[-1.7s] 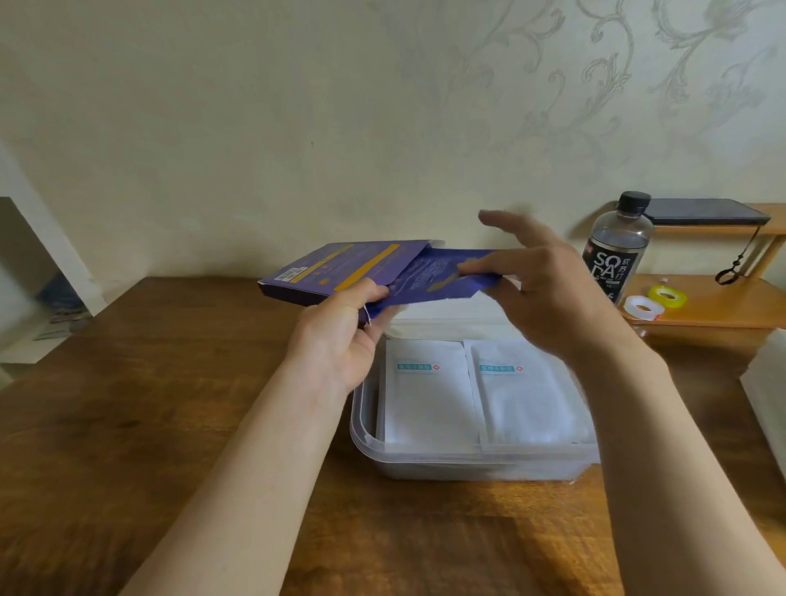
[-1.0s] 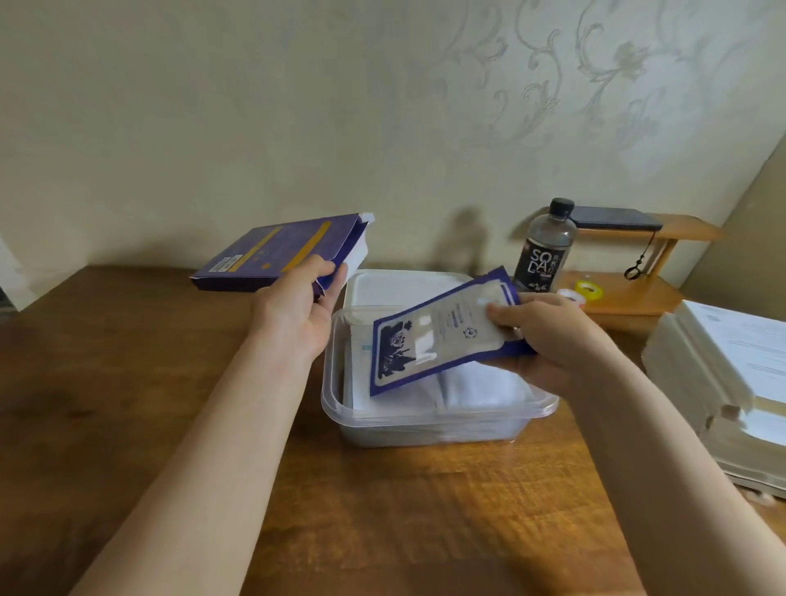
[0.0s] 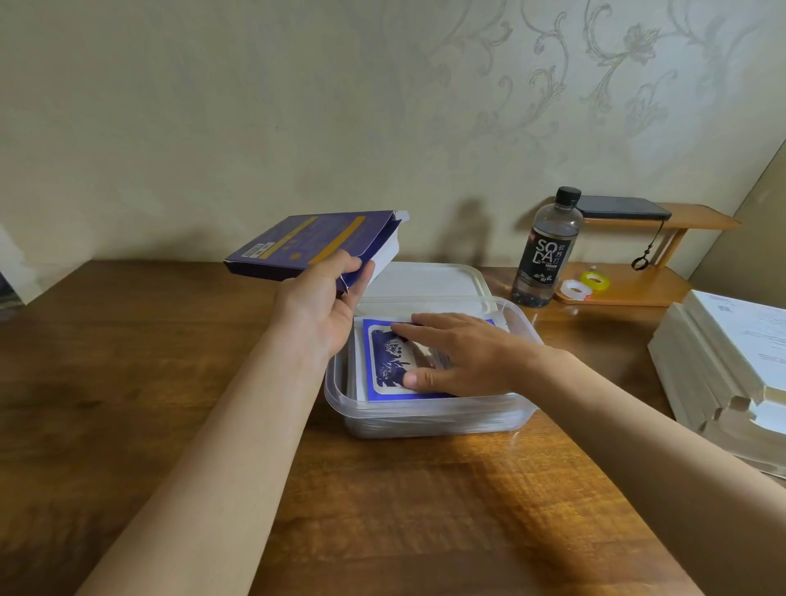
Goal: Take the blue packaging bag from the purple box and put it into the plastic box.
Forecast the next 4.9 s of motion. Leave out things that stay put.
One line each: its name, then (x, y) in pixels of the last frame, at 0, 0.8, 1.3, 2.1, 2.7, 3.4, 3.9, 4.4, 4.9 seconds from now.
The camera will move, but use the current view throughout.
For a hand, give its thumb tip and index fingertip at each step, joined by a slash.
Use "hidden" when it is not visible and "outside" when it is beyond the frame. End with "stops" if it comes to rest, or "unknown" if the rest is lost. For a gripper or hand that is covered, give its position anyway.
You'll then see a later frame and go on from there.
purple cardboard box: (317, 242) (328, 248) (349, 249) (321, 244) (314, 253) (291, 236) (313, 241) (333, 246) (337, 246)
blue packaging bag: hidden hidden hidden (405, 267) (414, 262) (439, 341) (430, 358) stops
left hand: (364, 257)/(346, 245) (369, 264)/(349, 251) (391, 276)/(382, 265) (370, 280)/(357, 264) (364, 276)/(359, 275) (353, 254)/(332, 246) (369, 259)/(348, 247) (383, 270)/(361, 250) (382, 269)/(363, 250)
right hand: (400, 375)/(392, 323) (406, 381)/(382, 329) (432, 252)/(428, 270) (448, 269)/(445, 275) (442, 275)/(419, 260) (467, 317)/(472, 312) (387, 353)/(384, 313) (387, 377)/(369, 325) (398, 386)/(373, 327)

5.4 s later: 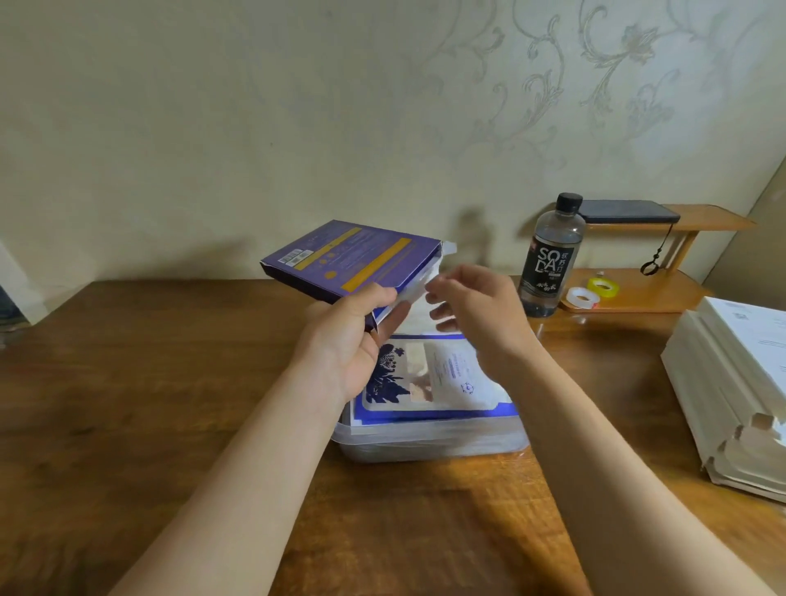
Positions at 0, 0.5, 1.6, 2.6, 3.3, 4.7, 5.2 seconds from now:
purple cardboard box: (352, 259) (362, 260) (308, 265) (265, 263) (302, 263) (319, 264) (321, 265)
blue packaging bag: hidden hidden (403, 276) (436, 296) (436, 365) (438, 372) (438, 374)
left hand: (398, 294)/(384, 274) (402, 289)/(398, 272) (364, 290)/(353, 282) (328, 276)/(303, 275) (363, 288)/(337, 271) (373, 294)/(348, 280) (373, 296)/(350, 280)
right hand: (434, 284)/(427, 292) (421, 270)/(416, 280) (437, 280)/(448, 294) (480, 264)/(473, 265) (482, 345)/(497, 334) (404, 394)/(377, 340) (403, 400)/(378, 343)

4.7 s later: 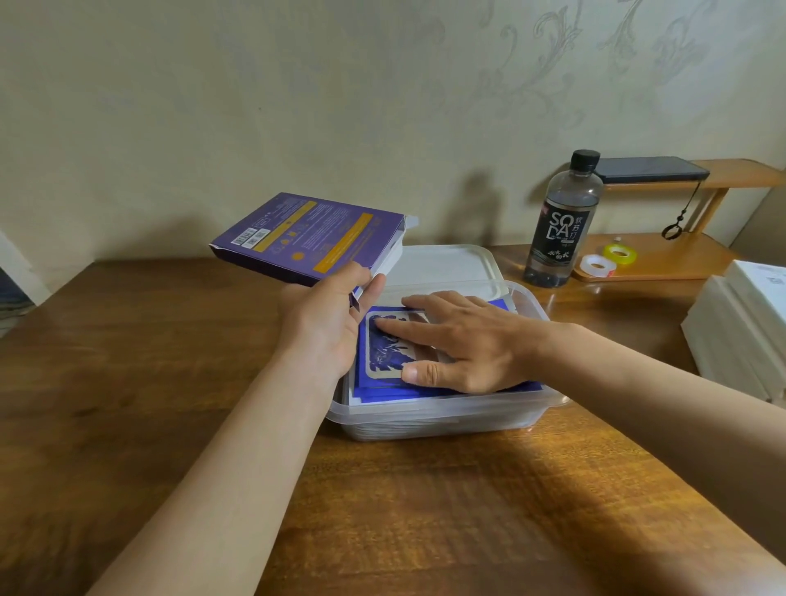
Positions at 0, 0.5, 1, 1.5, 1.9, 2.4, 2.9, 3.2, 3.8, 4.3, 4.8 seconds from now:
purple cardboard box: (311, 236) (313, 236) (337, 238) (328, 205) (331, 216) (339, 238) (299, 238) (297, 243) (250, 237) (267, 228) (266, 244)
blue packaging bag: hidden hidden hidden hidden (397, 270) (396, 260) (389, 254) (386, 244) (426, 293) (437, 338) (437, 356)
left hand: (370, 267)/(343, 252) (370, 269)/(345, 252) (385, 267)/(374, 247) (396, 282)/(375, 244) (392, 281)/(370, 247) (389, 279)/(376, 256) (359, 269)/(340, 260) (357, 268)/(340, 265) (327, 262)/(313, 266) (353, 273)/(317, 250) (354, 288)/(312, 267)
right hand: (404, 371)/(376, 315) (404, 377)/(377, 319) (424, 261)/(418, 272) (406, 270)/(394, 272) (404, 270)/(399, 273) (389, 243)/(396, 265) (446, 257)/(437, 199) (407, 262)/(392, 257) (489, 236)/(480, 251) (494, 297)/(496, 297) (383, 335)/(389, 293)

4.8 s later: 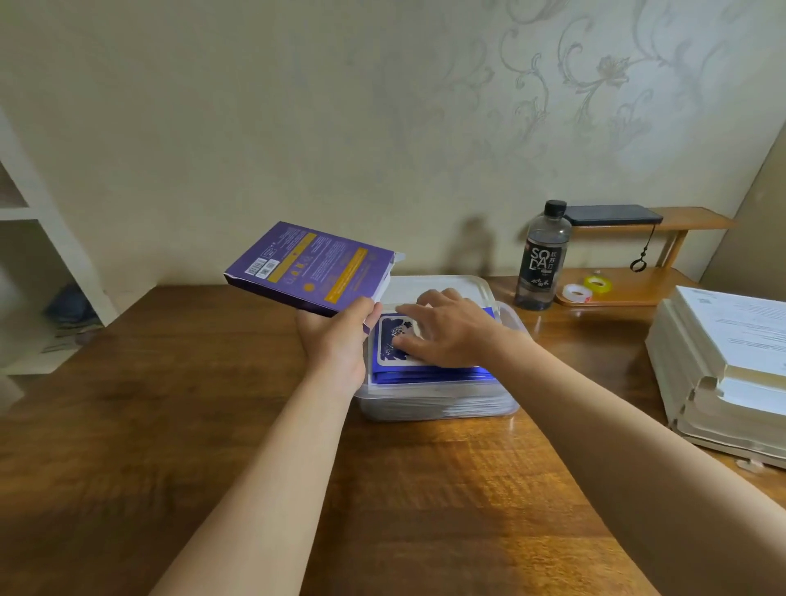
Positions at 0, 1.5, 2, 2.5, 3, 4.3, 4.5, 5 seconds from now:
purple cardboard box: (312, 267) (315, 263) (318, 261) (324, 259) (348, 248) (270, 285) stops
blue packaging bag: (432, 342) (437, 339) (442, 341) (450, 365) (450, 365) (450, 365) (450, 365) hidden
blue packaging bag: hidden hidden hidden hidden (422, 302) (439, 321) (430, 337) (430, 346)
left hand: (374, 300)/(343, 285) (377, 306)/(341, 287) (379, 306)/(346, 288) (380, 305)/(356, 284) (403, 311)/(379, 284) (338, 302)/(308, 297) (337, 305)/(307, 300) (340, 310)/(304, 299)
right hand: (395, 337)/(400, 307) (375, 363)/(370, 331) (405, 350)/(397, 318) (413, 318)/(416, 302) (421, 306)/(415, 306) (473, 306)/(468, 306) (470, 322)/(474, 316) (397, 330)/(398, 303)

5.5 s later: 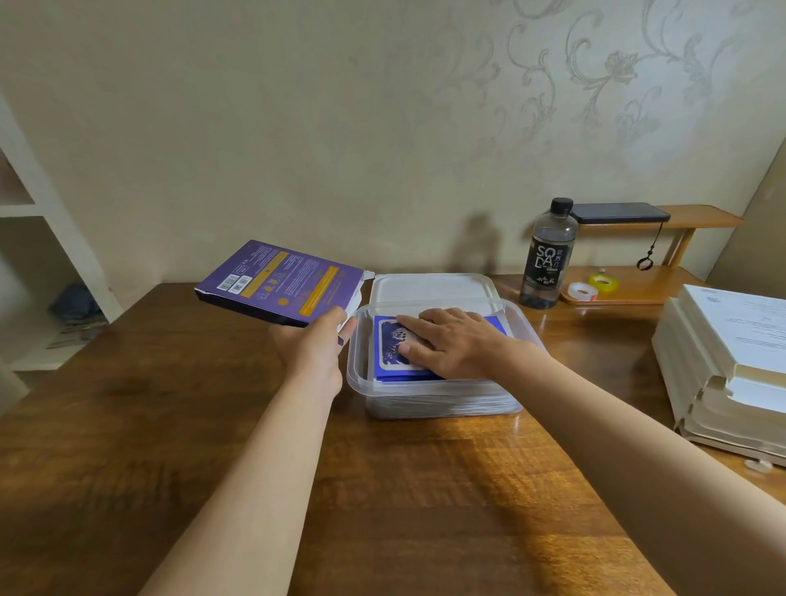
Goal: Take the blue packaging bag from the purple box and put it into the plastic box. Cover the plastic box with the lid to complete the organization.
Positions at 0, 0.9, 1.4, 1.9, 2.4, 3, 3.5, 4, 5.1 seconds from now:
purple cardboard box: (284, 283) (460, 221) outside (769, 316) (759, 327) stops
white plastic lid: (435, 295) (435, 295) (435, 295) (435, 295) (435, 295) (435, 295) (435, 295) (435, 295) (443, 234)
left hand: (346, 309)/(311, 297) (493, 260)/(486, 250) outside/(767, 303) (761, 323)/(755, 339) (755, 331)/(750, 354) (626, 240)/(594, 245) (404, 241)/(404, 255) (374, 242)/(366, 264) (344, 242)/(346, 259)
right hand: (400, 343)/(401, 316) (617, 209)/(585, 230) outside outside outside (759, 260)/(732, 247) (514, 263)/(508, 262) (486, 250)/(491, 273) (529, 228)/(509, 249)

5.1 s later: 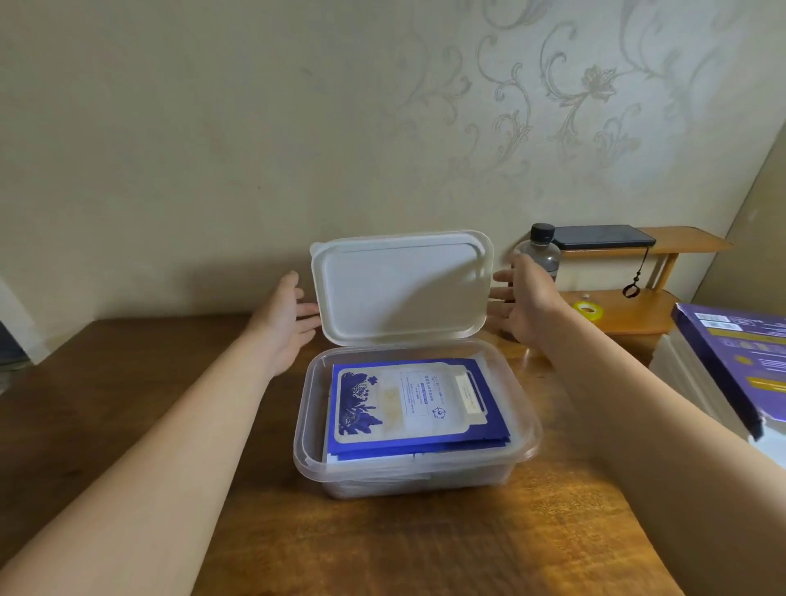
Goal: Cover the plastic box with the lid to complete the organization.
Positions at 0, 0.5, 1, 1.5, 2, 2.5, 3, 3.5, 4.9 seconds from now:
white plastic lid: (402, 288) (421, 366) (417, 402) (412, 400) (412, 401) (418, 399) (418, 401) (412, 403) (418, 401)
left hand: (298, 278)/(304, 295) (300, 333)/(299, 334) (316, 386)/(312, 361) (328, 390)/(323, 377) (389, 357)/(377, 336) (373, 360)/(355, 336) (379, 364)/(362, 330) (426, 422)/(409, 366) (411, 389)/(399, 345)
right hand: (508, 259)/(487, 281) (514, 336)/(501, 333) (504, 375)/(487, 362) (497, 383)/(492, 399) (427, 349)/(432, 337) (463, 352)/(464, 343) (460, 349)/(467, 326) (435, 397)/(436, 349) (431, 367)/(440, 328)

